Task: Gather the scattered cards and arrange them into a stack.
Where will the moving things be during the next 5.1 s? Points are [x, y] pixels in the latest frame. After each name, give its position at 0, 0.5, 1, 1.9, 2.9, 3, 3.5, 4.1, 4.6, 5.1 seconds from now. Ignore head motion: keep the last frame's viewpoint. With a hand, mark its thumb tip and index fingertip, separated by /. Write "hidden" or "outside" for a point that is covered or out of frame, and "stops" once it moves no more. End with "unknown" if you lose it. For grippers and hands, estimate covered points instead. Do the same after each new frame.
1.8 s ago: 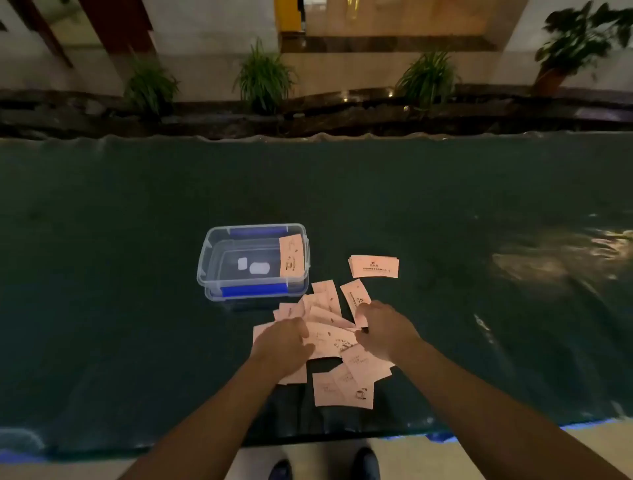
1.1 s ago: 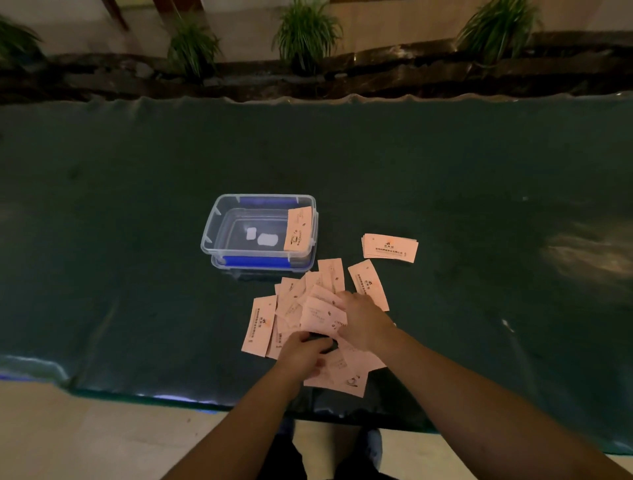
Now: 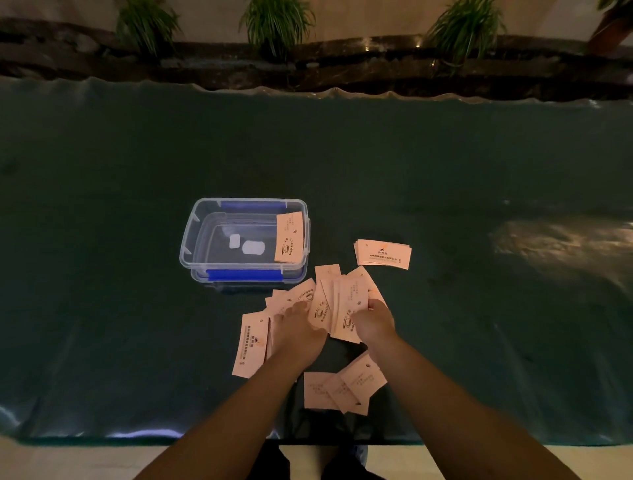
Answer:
bunch of pink cards: [347, 307] [342, 306] [357, 302] [363, 316] [366, 296] [373, 297] [366, 296] [367, 305] [353, 301] [364, 302]
left hand: [320, 323]/[309, 301] [323, 312]/[317, 298] [327, 310]/[341, 280] [325, 308]/[320, 306] [341, 312]/[333, 298] [337, 308]/[322, 288] [337, 297]/[326, 288] [340, 288]/[331, 280] [344, 307]/[339, 303] [336, 332]/[336, 315]
right hand: [360, 316]/[358, 301] [335, 314]/[352, 302] [347, 314]/[371, 299] [356, 314]/[368, 311] [360, 296]/[371, 292] [364, 293]/[378, 291] [368, 294]/[376, 288] [373, 300]/[374, 299] [356, 294]/[364, 293] [360, 304]/[366, 296]

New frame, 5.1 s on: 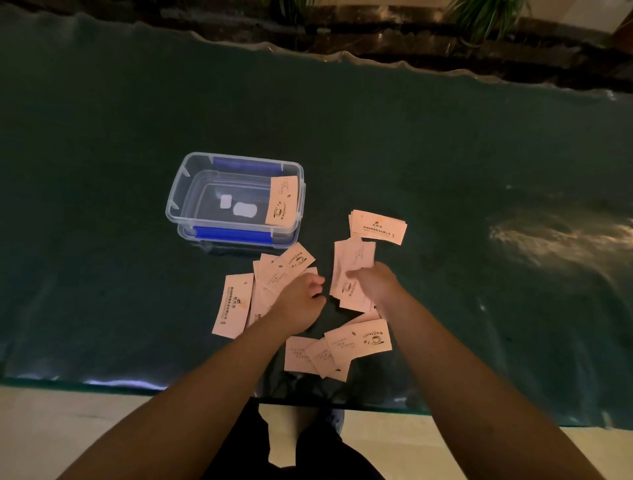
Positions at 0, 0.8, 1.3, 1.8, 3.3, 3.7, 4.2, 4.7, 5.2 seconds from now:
bunch of pink cards: [352, 272] [353, 343] [337, 342] [335, 343] [333, 339] [324, 310] [299, 286] [299, 296] [294, 290]
left hand: [321, 299]/[323, 284] [335, 379]/[305, 336] [318, 376]/[301, 365] [314, 369]/[303, 357] [302, 296]/[296, 275] [288, 298]/[275, 266] [275, 298]/[262, 266] [268, 290]/[259, 269] [266, 288]/[267, 268]
right hand: [348, 273]/[355, 267] [370, 361]/[356, 331] [349, 364]/[346, 334] [334, 364]/[351, 335] [332, 340]/[339, 326] [319, 314]/[327, 292] [313, 297]/[296, 270] [304, 306]/[299, 279] [298, 311]/[297, 275]

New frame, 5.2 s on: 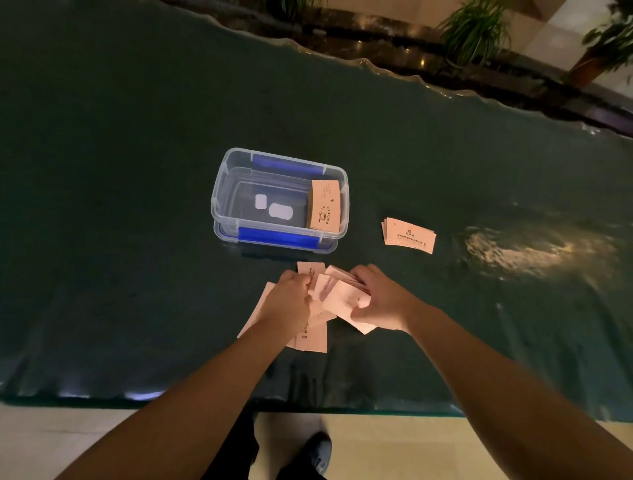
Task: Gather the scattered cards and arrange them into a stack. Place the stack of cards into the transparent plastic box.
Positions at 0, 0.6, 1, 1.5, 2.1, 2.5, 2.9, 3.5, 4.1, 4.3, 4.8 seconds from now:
bunch of pink cards: [343, 297] [360, 299] [377, 315] [353, 319] [369, 321] [353, 316] [340, 312] [314, 311] [312, 312] [313, 309] [309, 303]
left hand: [313, 294]/[310, 274] [317, 307]/[299, 282] [333, 321]/[339, 286] [323, 312]/[315, 280] [320, 308]/[318, 303] [344, 330]/[348, 335] [264, 306]/[249, 291] [281, 307]/[288, 308] [304, 297]/[286, 295] [303, 297]/[283, 288] [307, 285]/[298, 271]
right hand: [351, 318]/[344, 282] [367, 319]/[361, 273] [393, 334]/[376, 310] [376, 340]/[353, 299] [373, 325]/[364, 305] [362, 313]/[356, 304] [347, 312]/[343, 299] [326, 311]/[335, 293] [319, 313]/[319, 306] [320, 312]/[321, 300] [313, 312]/[313, 290]

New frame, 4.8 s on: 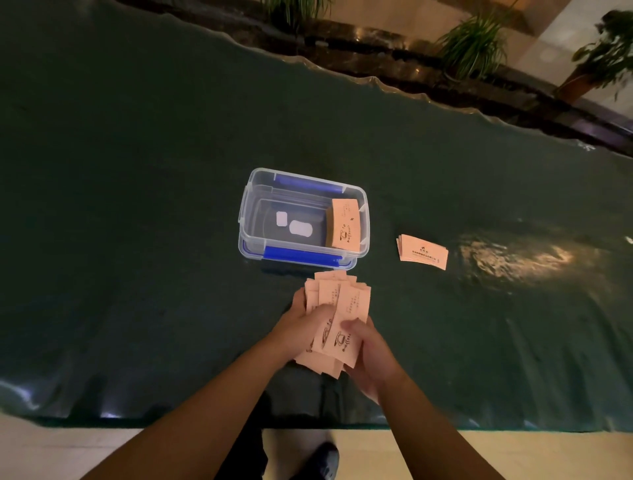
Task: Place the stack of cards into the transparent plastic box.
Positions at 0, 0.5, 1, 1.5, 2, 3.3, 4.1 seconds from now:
bunch of pink cards: [334, 321] [328, 310] [334, 313] [397, 315] [451, 310] [446, 290] [459, 232]
left hand: [333, 304]/[323, 288] [331, 302]/[321, 283] [347, 307]/[331, 285] [408, 304]/[391, 295] [464, 306]/[439, 294] [459, 278]/[444, 268] [465, 228]/[455, 223]
right hand: [338, 329]/[336, 307] [326, 317]/[337, 290] [336, 315]/[345, 290] [410, 300]/[411, 279] [470, 294]/[463, 293] [466, 277]/[446, 275] [470, 241]/[470, 239]

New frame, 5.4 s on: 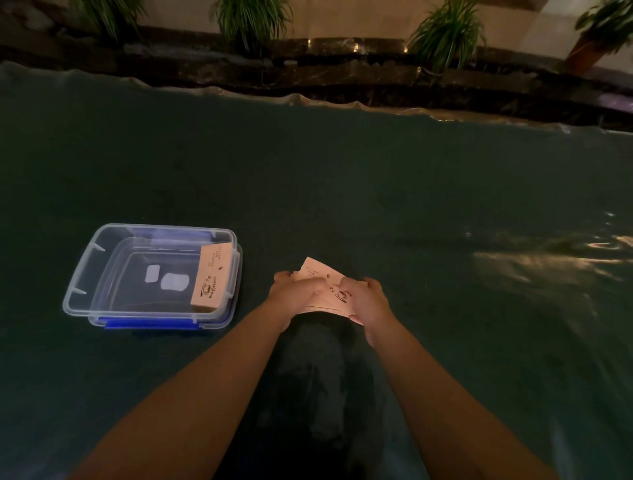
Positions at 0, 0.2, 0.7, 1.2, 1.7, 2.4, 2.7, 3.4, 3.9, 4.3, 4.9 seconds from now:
bunch of pink cards: [324, 289] [322, 304] [314, 333] [296, 332] [293, 330] [292, 340] [289, 339] [291, 340] [284, 331] [296, 333] [306, 339]
left hand: [325, 287]/[297, 279] [324, 303]/[300, 287] [320, 320]/[285, 295] [304, 353]/[293, 297] [297, 375]/[285, 299] [303, 384]/[282, 298] [308, 371]/[287, 307] [306, 370]/[285, 306] [292, 375]/[289, 317] [296, 362]/[312, 331] [297, 376]/[281, 313]
right hand: [339, 285]/[354, 282] [333, 305]/[334, 305] [319, 348]/[309, 339] [304, 365]/[293, 321] [284, 370]/[299, 313] [275, 386]/[305, 310] [281, 376]/[295, 310] [287, 374]/[298, 315] [290, 376]/[310, 317] [300, 367]/[307, 332] [315, 374]/[331, 317]

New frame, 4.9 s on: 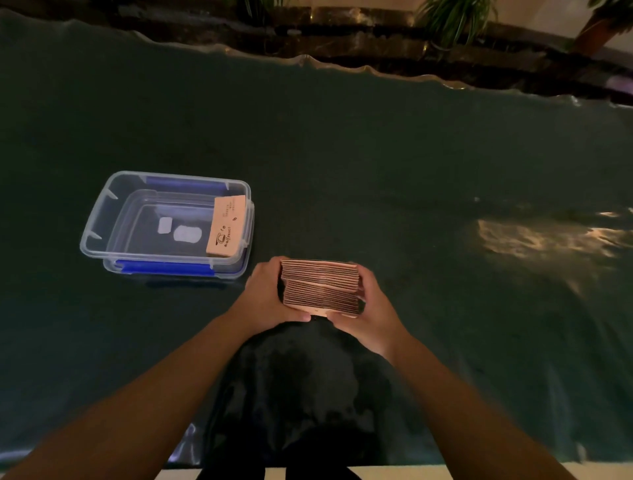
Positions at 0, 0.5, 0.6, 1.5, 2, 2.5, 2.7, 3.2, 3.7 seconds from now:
bunch of pink cards: [320, 287] [318, 300] [319, 298] [321, 297] [316, 275] [261, 216] [225, 202] [151, 199] [174, 222]
left hand: [312, 320]/[295, 264] [309, 327]/[294, 263] [312, 323]/[295, 265] [315, 324]/[296, 271] [302, 309]/[295, 255] [254, 230]/[252, 207] [219, 210]/[213, 188] [146, 194]/[156, 189] [172, 208]/[178, 214]
right hand: [329, 318]/[345, 267] [329, 327]/[348, 270] [328, 324]/[347, 276] [323, 325]/[347, 284] [313, 317]/[336, 272] [247, 250]/[282, 222] [197, 228]/[246, 213] [145, 202]/[169, 189] [164, 214]/[188, 216]

